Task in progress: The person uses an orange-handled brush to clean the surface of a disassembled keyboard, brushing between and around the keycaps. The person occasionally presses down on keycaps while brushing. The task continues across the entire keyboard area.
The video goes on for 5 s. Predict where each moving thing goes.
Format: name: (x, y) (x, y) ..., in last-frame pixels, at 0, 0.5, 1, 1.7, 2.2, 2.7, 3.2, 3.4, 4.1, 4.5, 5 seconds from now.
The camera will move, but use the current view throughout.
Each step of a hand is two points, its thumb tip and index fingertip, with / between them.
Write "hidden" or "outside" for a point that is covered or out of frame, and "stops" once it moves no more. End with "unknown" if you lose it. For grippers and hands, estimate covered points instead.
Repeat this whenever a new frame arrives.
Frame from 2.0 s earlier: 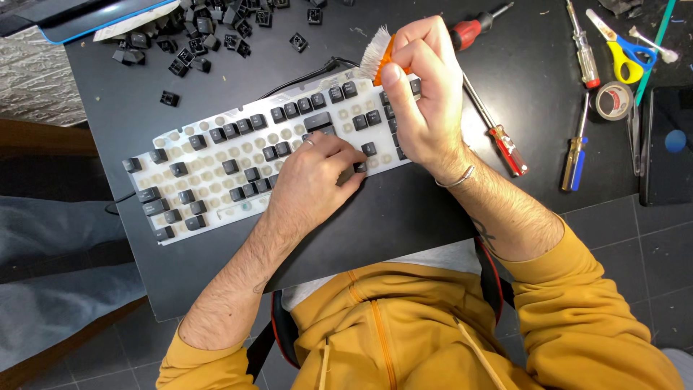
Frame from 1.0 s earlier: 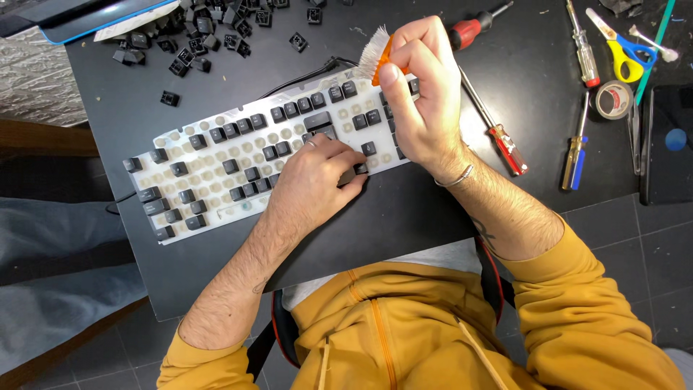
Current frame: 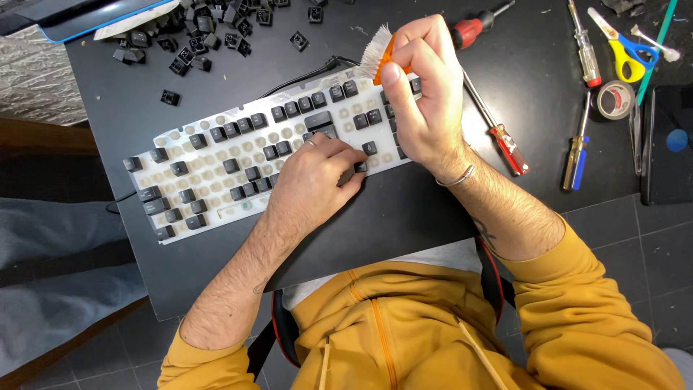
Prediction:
right hand: (389, 64)/(390, 80) (390, 63)/(389, 79) (389, 63)/(388, 79) (385, 64)/(383, 80) (380, 66)/(380, 83) (380, 67)/(378, 83) (386, 63)/(386, 80) (388, 60)/(387, 76) (373, 67)/(389, 78) (369, 70)/(384, 80) (363, 72)/(381, 80)

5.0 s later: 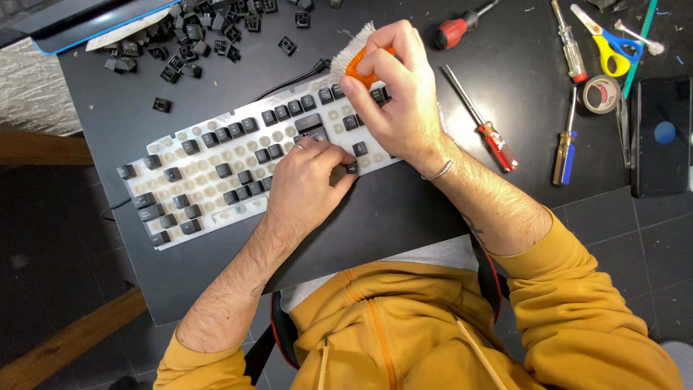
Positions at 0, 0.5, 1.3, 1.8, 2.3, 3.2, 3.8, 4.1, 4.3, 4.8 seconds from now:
left hand: (351, 171)/(348, 164) (352, 172)/(352, 162) (341, 160)/(357, 158) (352, 166)/(355, 149) (358, 165)/(356, 158) (354, 172)/(356, 144) (355, 171)/(357, 150) (352, 171)/(350, 141) (351, 171)/(349, 139) (357, 165)/(360, 149)

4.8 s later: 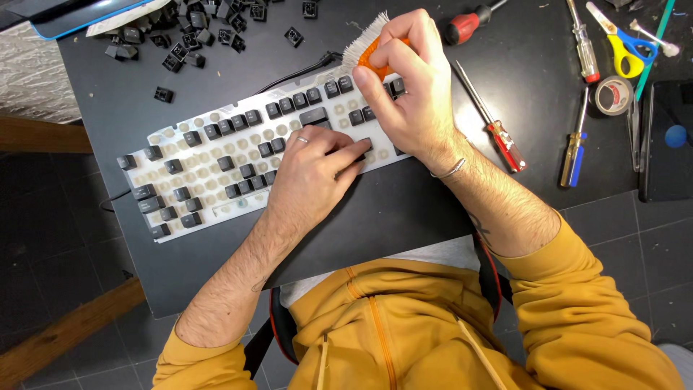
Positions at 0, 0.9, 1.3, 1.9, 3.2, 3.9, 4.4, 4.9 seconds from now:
orange brush with white bristles: (371, 52) (369, 53) (366, 55) (365, 57) (367, 53) (367, 53) (369, 53) (383, 44)
black keycap: (360, 157) (352, 148) (352, 148) (352, 148) (354, 154) (353, 142) (354, 148) (385, 152)
left hand: (362, 160)/(366, 144) (358, 158)/(354, 144) (362, 158)/(354, 145) (359, 161)/(348, 124) (364, 160)/(366, 149) (356, 151)/(352, 117) (351, 157)/(360, 145) (385, 160)/(389, 142)
right hand: (358, 66)/(376, 74) (355, 67)/(375, 74) (352, 68)/(371, 76) (352, 71)/(370, 77) (354, 67)/(374, 74) (354, 67)/(373, 73) (354, 68)/(374, 74) (370, 54)/(386, 65)

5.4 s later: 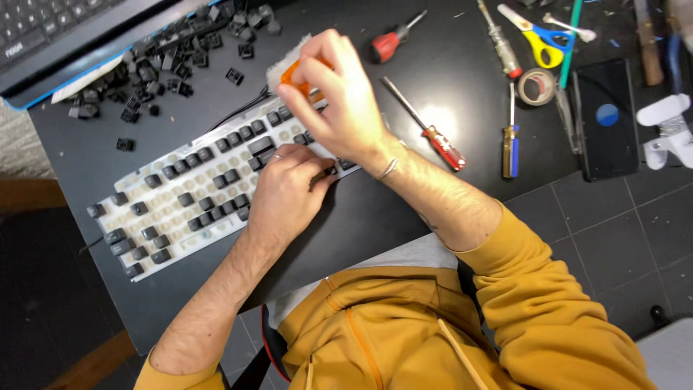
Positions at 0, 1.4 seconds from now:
orange brush with white bristles: (296, 75) (379, 51)
right hand: (284, 82)/(303, 89) (352, 71)/(373, 69)

